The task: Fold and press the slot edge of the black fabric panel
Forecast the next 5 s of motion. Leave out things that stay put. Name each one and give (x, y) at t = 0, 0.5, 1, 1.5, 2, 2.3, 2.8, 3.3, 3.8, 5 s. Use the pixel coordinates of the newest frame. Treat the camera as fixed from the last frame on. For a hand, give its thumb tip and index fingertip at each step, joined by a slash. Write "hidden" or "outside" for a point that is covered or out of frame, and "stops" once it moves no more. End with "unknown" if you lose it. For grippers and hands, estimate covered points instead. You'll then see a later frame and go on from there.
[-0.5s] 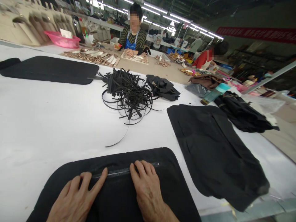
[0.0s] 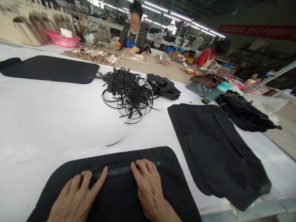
left hand: (80, 189)/(105, 170) (79, 189)/(104, 170) (70, 194)/(96, 170) (89, 191)/(111, 173) (109, 178)/(125, 164) (97, 181)/(114, 166) (63, 193)/(88, 172) (62, 197)/(78, 176) (65, 194)/(79, 174) (68, 194)/(80, 173)

